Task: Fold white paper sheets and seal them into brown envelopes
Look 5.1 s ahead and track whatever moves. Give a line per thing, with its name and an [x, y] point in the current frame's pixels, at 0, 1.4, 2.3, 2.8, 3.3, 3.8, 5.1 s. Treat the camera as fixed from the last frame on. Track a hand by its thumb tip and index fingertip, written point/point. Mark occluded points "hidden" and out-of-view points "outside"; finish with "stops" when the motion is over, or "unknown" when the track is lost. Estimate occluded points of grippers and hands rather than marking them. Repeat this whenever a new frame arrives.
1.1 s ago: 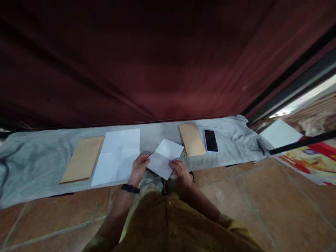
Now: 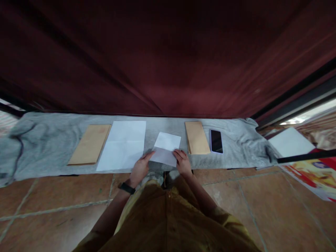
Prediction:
folded white paper sheet: [165, 149] [168, 144] [168, 143] [169, 143] [168, 142] [168, 143] [165, 142]
left hand: [146, 163]/[155, 152] [156, 147]/[156, 143] [157, 145]/[156, 140] [162, 147]/[164, 141] [171, 156]/[174, 148] [170, 160]/[172, 150] [165, 158]/[160, 147]
right hand: [178, 161]/[172, 153] [177, 153]/[177, 149] [177, 151]/[177, 143] [176, 151]/[175, 145] [175, 151]/[176, 145] [177, 152]/[177, 146] [170, 144]/[173, 137]

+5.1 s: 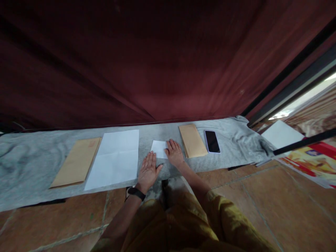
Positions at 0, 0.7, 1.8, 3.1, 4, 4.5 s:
left hand: [161, 166]/[155, 154] [160, 163]/[155, 153] [166, 169]/[164, 158] [166, 169]/[167, 159] stops
right hand: [166, 150]/[168, 142] [171, 148]/[169, 148] [174, 152]/[173, 146] [158, 146]/[156, 142] [170, 157]/[169, 149] [169, 164]/[167, 157]

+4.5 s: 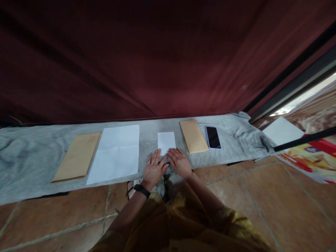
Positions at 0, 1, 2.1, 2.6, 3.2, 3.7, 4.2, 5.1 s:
left hand: [167, 165]/[168, 155] [167, 165]/[166, 154] [170, 157]/[168, 147] [170, 157]/[169, 148] [170, 157]/[169, 148] [168, 160]/[162, 148] [165, 157]/[161, 148] [162, 150]/[162, 148]
right hand: [170, 159]/[167, 152] [176, 162]/[175, 154] [175, 162]/[174, 154] [174, 160]/[173, 152] [173, 161]/[172, 153] [174, 162]/[173, 153] [175, 159]/[175, 150] [170, 161]/[169, 153]

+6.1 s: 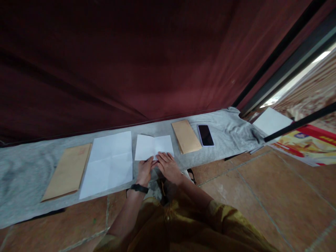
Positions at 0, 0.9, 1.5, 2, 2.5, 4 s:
folded white paper sheet: [154, 147] [154, 147] [155, 147] [155, 149] [154, 148] [166, 150]
left hand: [155, 157]/[154, 157] [161, 160]/[162, 155] [156, 158]/[152, 151] [144, 158]/[137, 152] [144, 157]/[140, 157] [163, 157]/[160, 158]
right hand: [158, 165]/[156, 157] [158, 168]/[155, 159] [164, 167]/[162, 159] [171, 169]/[170, 159] [173, 168]/[171, 158] [166, 163]/[163, 161]

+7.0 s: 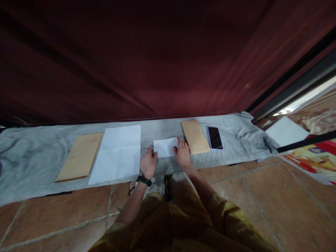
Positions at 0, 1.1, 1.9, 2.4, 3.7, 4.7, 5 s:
left hand: [157, 153]/[155, 150] [160, 159]/[163, 154] [163, 156]/[163, 146] [163, 156]/[161, 146] [163, 158]/[159, 147] stops
right hand: [175, 147]/[177, 139] [173, 148]/[173, 140] [165, 154]/[162, 145] [172, 154]/[168, 146] [168, 164]/[166, 155] [171, 161]/[170, 151] [164, 152]/[164, 145]

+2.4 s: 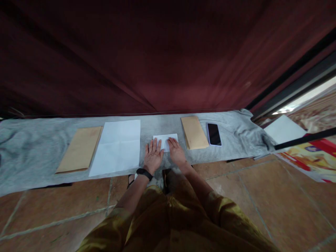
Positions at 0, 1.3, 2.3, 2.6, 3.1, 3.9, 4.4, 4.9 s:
left hand: [162, 151]/[160, 141] [162, 153]/[158, 142] [162, 154]/[158, 143] [161, 154]/[158, 144] [163, 145]/[161, 137] [159, 150]/[155, 141] [160, 160]/[156, 149] [161, 162]/[156, 151]
right hand: [171, 149]/[167, 141] [167, 158]/[165, 150] [170, 155]/[169, 146] [163, 147]/[163, 140] [165, 145]/[164, 138] [169, 146]/[171, 138] [169, 145]/[171, 138] [167, 150]/[165, 142]

